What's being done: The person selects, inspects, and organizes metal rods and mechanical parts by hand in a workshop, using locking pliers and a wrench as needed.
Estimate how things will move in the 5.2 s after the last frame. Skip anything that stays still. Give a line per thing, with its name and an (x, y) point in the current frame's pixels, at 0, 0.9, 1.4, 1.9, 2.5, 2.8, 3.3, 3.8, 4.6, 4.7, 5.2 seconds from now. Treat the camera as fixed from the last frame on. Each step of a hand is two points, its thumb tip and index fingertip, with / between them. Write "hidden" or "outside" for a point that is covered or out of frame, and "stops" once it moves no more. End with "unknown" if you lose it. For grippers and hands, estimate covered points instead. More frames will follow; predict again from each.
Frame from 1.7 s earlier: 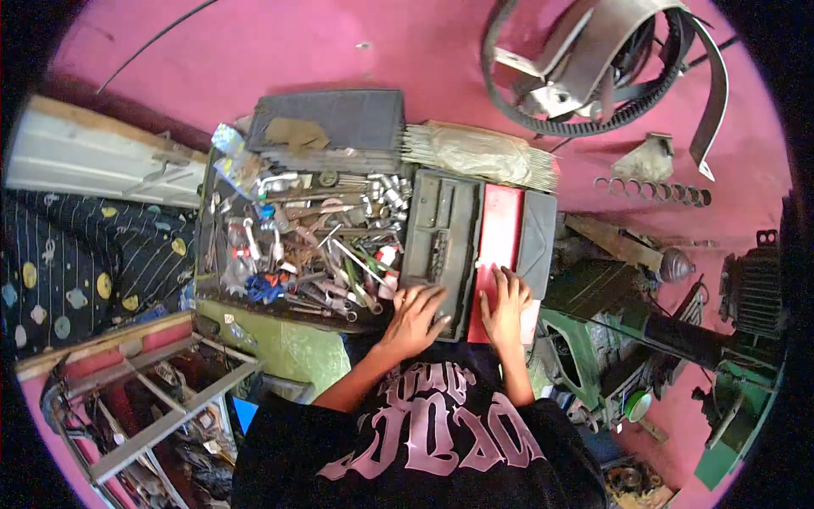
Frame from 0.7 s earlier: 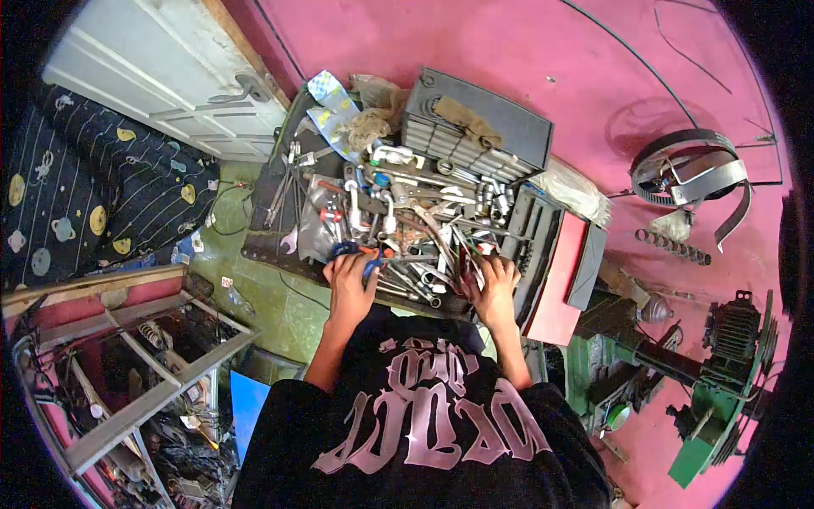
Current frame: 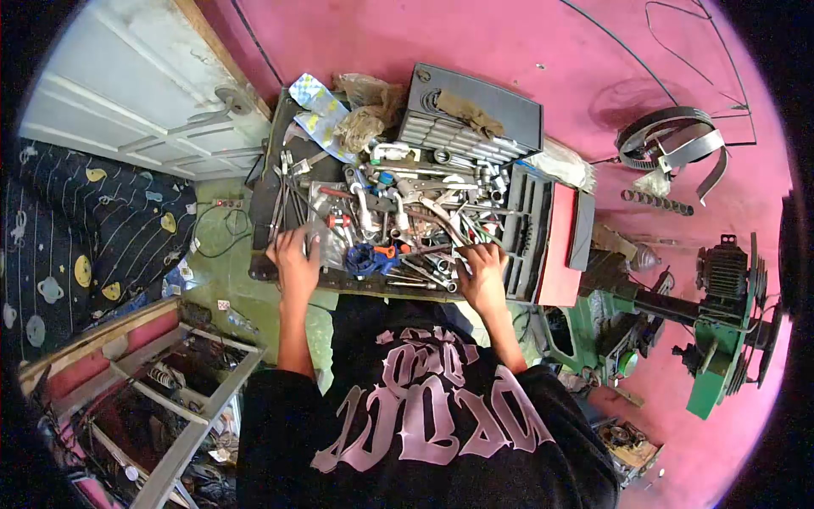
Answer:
locking pliers: (435, 197) (435, 197) (435, 197) (435, 197) (438, 197) (444, 193) (459, 199) (512, 238) (630, 259) (645, 255) (694, 225)
left hand: (316, 240)/(310, 228) (392, 276)/(389, 261) (427, 202)/(427, 196) (419, 201)/(424, 194) (409, 205)/(415, 193) (424, 197)/(430, 190) (430, 207)/(438, 194) (476, 247)/(492, 243) (629, 270)/(638, 269) (645, 267)/(653, 266) (696, 243)/(699, 241)
right hand: (460, 264)/(461, 252) (469, 251)/(469, 237) (441, 213)/(439, 202) (448, 215)/(450, 204) (463, 212)/(465, 210) (478, 207)/(476, 200) (488, 221)/(493, 206) (534, 276)/(539, 262) (633, 286)/(640, 281) (647, 281)/(654, 276) (687, 243)/(693, 239)

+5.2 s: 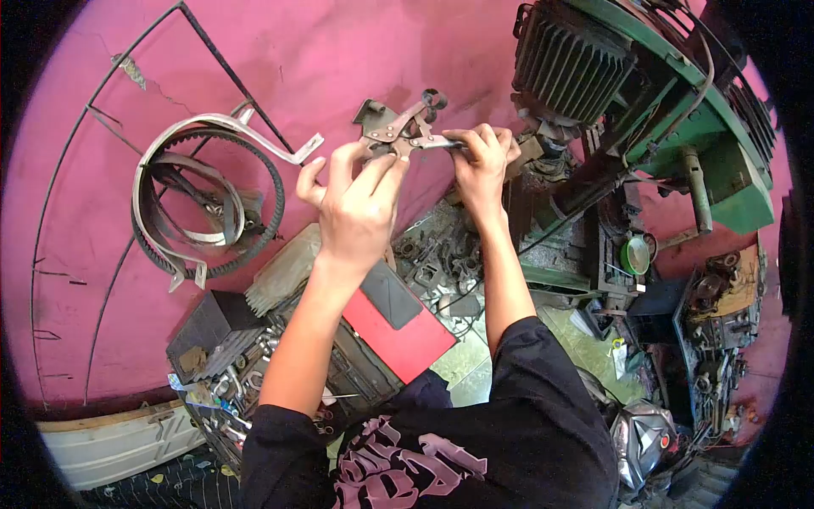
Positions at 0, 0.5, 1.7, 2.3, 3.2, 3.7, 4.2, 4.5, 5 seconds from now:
locking pliers: (410, 131) (419, 111) (426, 118) stops
small thin T-handle wrench: hidden hidden hidden (274, 397) (267, 407) (273, 419) (423, 341) (498, 254) (478, 160)
left hand: (398, 177)/(400, 165) (418, 133)/(421, 125) (376, 345)/(375, 328) (291, 414)/(282, 408) (274, 410)/(269, 404) (276, 420)/(272, 414) (404, 352)/(412, 341) (464, 276)/(478, 260) (448, 185)/(458, 168)
right hand: (453, 147)/(446, 135) (459, 136)/(457, 123) (426, 320)/(429, 295) (353, 382)/(347, 374) (274, 400)/(272, 395) (296, 412)/(291, 408) (453, 351)/(445, 341) (511, 275)/(506, 261) (488, 191)/(482, 174)

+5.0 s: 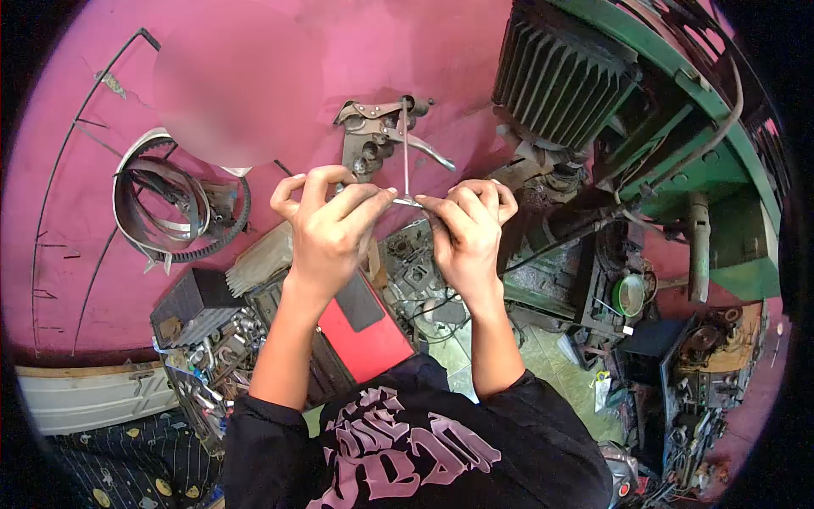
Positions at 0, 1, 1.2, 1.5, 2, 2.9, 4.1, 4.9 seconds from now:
locking pliers: (392, 122) (392, 122) (392, 122) (392, 122) (392, 122) (392, 122) (388, 116) (396, 88)
small thin T-handle wrench: (406, 188) (369, 73) (381, 85) (397, 95) (409, 101) (391, 107) stops
left hand: (378, 210)/(390, 192) (346, 67)/(352, 60) (351, 81)/(364, 73) (363, 86)/(377, 83) (381, 104)/(377, 101) (347, 192)/(355, 163) (371, 121)/(366, 115) (370, 105)/(357, 106)
right hand: (433, 217)/(423, 200) (386, 94)/(386, 89) (394, 102)/(398, 98) (408, 111)/(412, 106) (419, 123)/(421, 110) (375, 206)/(387, 177) (406, 126)/(396, 109) (412, 89)/(401, 74)

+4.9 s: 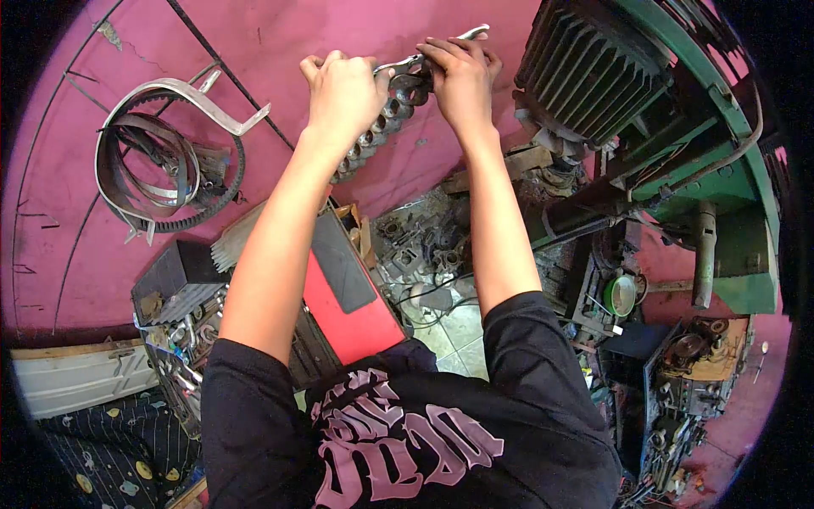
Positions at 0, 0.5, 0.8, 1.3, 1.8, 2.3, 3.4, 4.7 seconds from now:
left hand: (386, 73)/(371, 73) (387, 79)/(377, 59) (395, 181)/(396, 145) (322, 359)/(313, 347) (261, 382)/(253, 372) (198, 389)/(193, 385) (200, 388)/(199, 384) (214, 406)/(209, 405)
right hand: (431, 62)/(421, 45) (444, 80)/(440, 51) (426, 168)/(429, 143) (374, 339)/(366, 320) (304, 327)/(294, 314) (232, 380)/(226, 372) (216, 355)/(213, 348) (225, 384)/(216, 375)

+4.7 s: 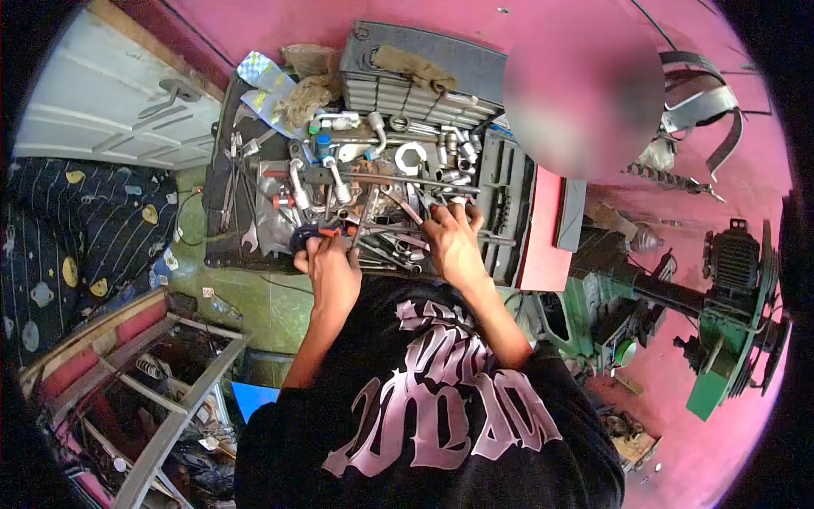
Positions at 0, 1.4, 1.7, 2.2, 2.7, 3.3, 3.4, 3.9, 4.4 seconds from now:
dark T-handle wrench: (394, 230) (644, 235) (659, 232) (691, 223) (708, 219) (690, 195) stops
left hand: (354, 250)/(348, 246) (658, 259)/(667, 252) (672, 246)/(682, 241) (702, 223)/(710, 219) (717, 202)/(722, 202) (692, 179)/(694, 176) (689, 173)/(690, 170) (676, 172)/(675, 164) (647, 215)/(655, 200)
right hand: (432, 237)/(419, 218) (673, 233)/(678, 230) (690, 221)/(695, 219) (693, 225)/(707, 229) (712, 248)/(720, 248) (692, 220)/(698, 217) (690, 216)/(696, 213) (686, 212)/(693, 206) (661, 238)/(673, 231)

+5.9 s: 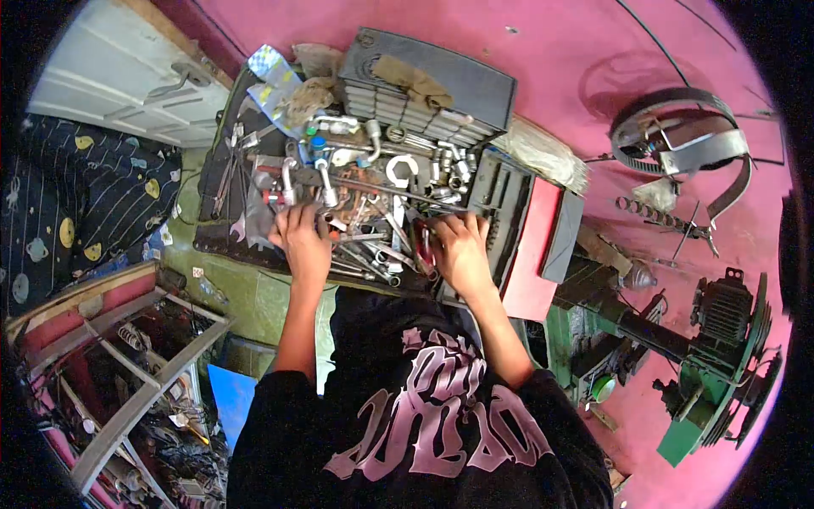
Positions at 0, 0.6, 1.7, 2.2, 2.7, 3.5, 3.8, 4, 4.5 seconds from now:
long steel T-handle socket wrench: (382, 188) (371, 187) (417, 205) (501, 225) (586, 260) (685, 261) (691, 261) (696, 261) (694, 275)
left hand: (319, 220)/(316, 207) (337, 179)/(349, 175) (373, 199)/(383, 194) (455, 195)/(462, 183) (559, 236)/(556, 231) (678, 274)/(676, 269) (689, 275)/(692, 269) (704, 270)/(706, 265) (699, 250)/(699, 242)
right hand: (436, 241)/(435, 226) (416, 195)/(414, 192) (468, 224)/(464, 216) (520, 261)/(524, 254) (594, 282)/(597, 282) (681, 252)/(688, 249) (684, 249)/(693, 247) (687, 247)/(695, 244) (690, 290)/(695, 286)

